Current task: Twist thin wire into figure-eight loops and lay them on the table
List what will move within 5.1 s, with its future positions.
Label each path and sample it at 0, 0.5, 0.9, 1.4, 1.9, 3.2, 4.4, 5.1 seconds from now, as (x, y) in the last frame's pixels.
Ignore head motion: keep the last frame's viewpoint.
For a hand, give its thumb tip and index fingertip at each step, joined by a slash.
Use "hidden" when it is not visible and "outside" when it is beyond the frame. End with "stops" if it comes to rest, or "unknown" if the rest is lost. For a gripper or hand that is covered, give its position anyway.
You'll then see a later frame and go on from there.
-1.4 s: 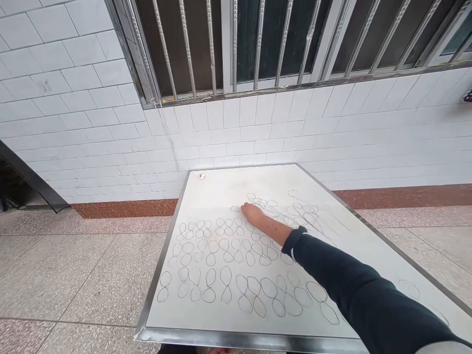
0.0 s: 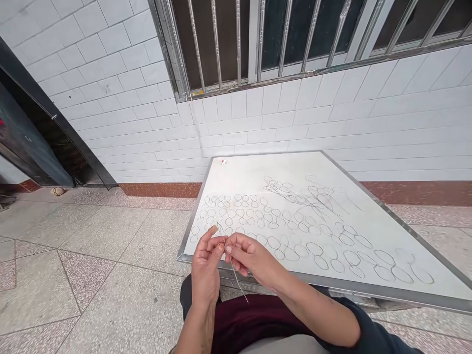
thin wire piece: (232, 264) (230, 273) (237, 286) (240, 292) (242, 293) (246, 276) (245, 257) (247, 267)
left hand: (221, 243)/(214, 227) (223, 265)/(213, 245) (229, 279)/(216, 254) (233, 288)/(219, 263) (232, 293)/(215, 266) (231, 254)/(216, 235) (234, 248)/(210, 227) (237, 256)/(214, 230)
right hand: (224, 246)/(228, 252) (232, 273)/(231, 273) (234, 274)/(232, 267) (236, 272)/(236, 271) (235, 275)/(237, 274) (242, 269)/(237, 261) (260, 268)/(250, 265) (268, 268)/(256, 259)

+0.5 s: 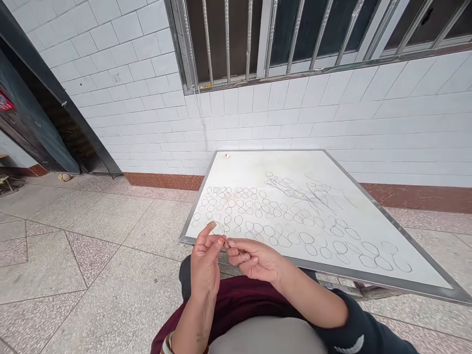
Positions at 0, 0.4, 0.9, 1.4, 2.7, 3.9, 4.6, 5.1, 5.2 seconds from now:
thin wire piece: (227, 246) (232, 256) (235, 261) (236, 261) (241, 251) (241, 233) (242, 240) (241, 236) (239, 234)
left hand: (221, 238)/(213, 223) (226, 250)/(216, 231) (229, 257)/(218, 238) (228, 261)/(214, 240) (229, 232)/(216, 217) (232, 225)/(211, 208) (234, 232)/(216, 210) (234, 234)/(221, 210) (233, 234)/(220, 210)
right hand: (229, 245)/(228, 246) (231, 245)/(229, 241) (232, 244)/(233, 244) (231, 246)/(233, 247) (238, 245)/(234, 238) (254, 243)/(244, 238) (260, 241)/(250, 234) (252, 232)/(239, 218) (250, 234)/(234, 221)

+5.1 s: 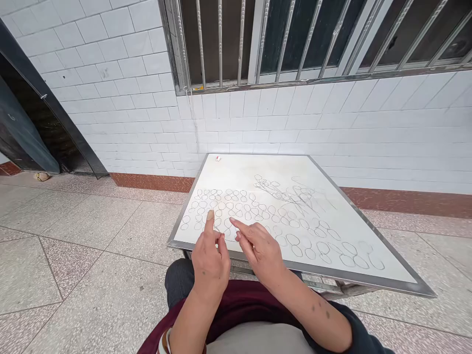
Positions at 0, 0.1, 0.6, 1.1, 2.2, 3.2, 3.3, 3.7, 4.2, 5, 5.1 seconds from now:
thin wire piece: (230, 239) (228, 237) (224, 232) (225, 233) (232, 239) (230, 229) (229, 234) (227, 243) (228, 246) (227, 251) (226, 250)
left hand: (224, 237)/(211, 213) (222, 237)/(210, 212) (221, 234)/(209, 213) (221, 234)/(218, 214) (227, 240)/(231, 221) (216, 234)/(205, 218) (218, 236)/(209, 220) (228, 244)/(221, 225) (231, 250)/(225, 228) (233, 253)/(227, 237) (231, 251)/(224, 236)
right hand: (241, 235)/(229, 221) (239, 236)/(223, 224) (240, 238)/(224, 233) (238, 237)/(225, 233) (237, 236)/(232, 241) (238, 233)/(235, 223) (236, 231)/(232, 224) (229, 240)/(222, 241) (228, 240)/(227, 250) (223, 248)/(221, 249) (222, 248)/(221, 250)

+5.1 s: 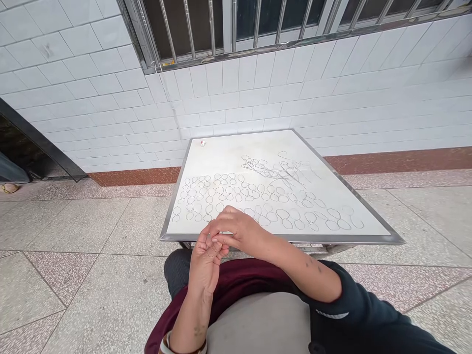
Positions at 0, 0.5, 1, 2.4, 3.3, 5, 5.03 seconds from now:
thin wire piece: (218, 240) (217, 237) (217, 237) (212, 241) (209, 242) (206, 243) (206, 242)
left hand: (222, 240)/(215, 225) (220, 240)/(213, 229) (220, 241)/(214, 230) (209, 241)/(199, 228) (211, 249)/(199, 240) unknown

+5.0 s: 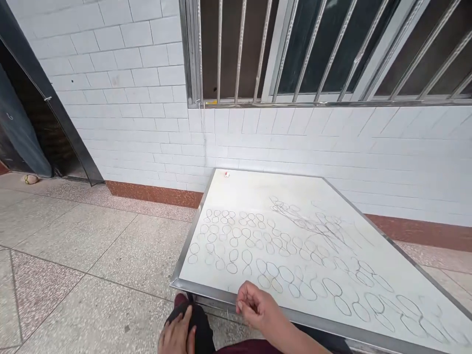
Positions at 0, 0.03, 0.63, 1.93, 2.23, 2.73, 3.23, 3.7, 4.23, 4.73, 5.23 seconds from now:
thin wire piece: (237, 310) (238, 307) (266, 290) (304, 335) (308, 343) outside outside (309, 352) (307, 350) outside outside
right hand: (236, 306)/(241, 307) (237, 303)/(241, 305) (269, 299)/(273, 299) (306, 333)/(308, 337) (314, 340)/(315, 345) (335, 352)/outside (319, 353)/outside (312, 347)/(313, 353) (309, 348)/(307, 340) (307, 347)/(303, 349) (306, 350)/(301, 353)

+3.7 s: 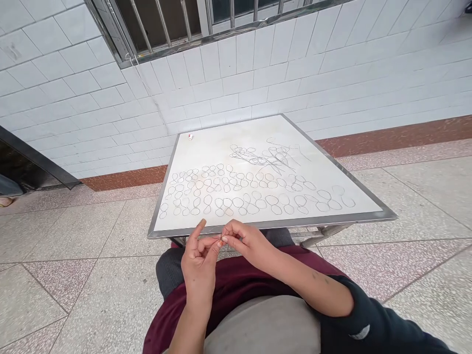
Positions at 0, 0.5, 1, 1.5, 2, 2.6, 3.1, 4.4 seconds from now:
thin wire piece: (222, 241) (223, 241) (225, 244) (223, 246) (224, 249) (227, 249) (225, 249) (228, 258)
left hand: (221, 240)/(204, 221) (223, 239)/(209, 221) (224, 240)/(213, 222) (221, 240)/(212, 224) (223, 243)/(216, 224) (225, 243)/(212, 221) (223, 242)/(211, 222) (223, 249)/(211, 229)
right hand: (225, 238)/(226, 241) (225, 240)/(225, 236) (227, 240)/(223, 242) (225, 242)/(221, 244) (226, 243)/(223, 245) (224, 238)/(226, 243) (222, 241)/(223, 241) (226, 254)/(222, 249)

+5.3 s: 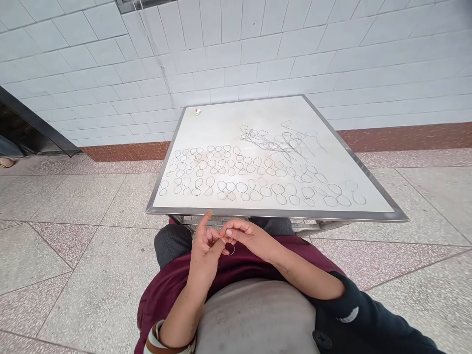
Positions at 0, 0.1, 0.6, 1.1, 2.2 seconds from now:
thin wire piece: (228, 244) (228, 244) (228, 249) (233, 255) (229, 241)
left hand: (227, 236)/(212, 213) (227, 237)/(212, 212) (231, 244)/(213, 213) (235, 249)/(223, 219) (225, 234)/(210, 212)
right hand: (226, 231)/(222, 235) (226, 232)/(222, 233) (224, 239)/(219, 237) (221, 244)/(219, 252) (226, 234)/(224, 237)

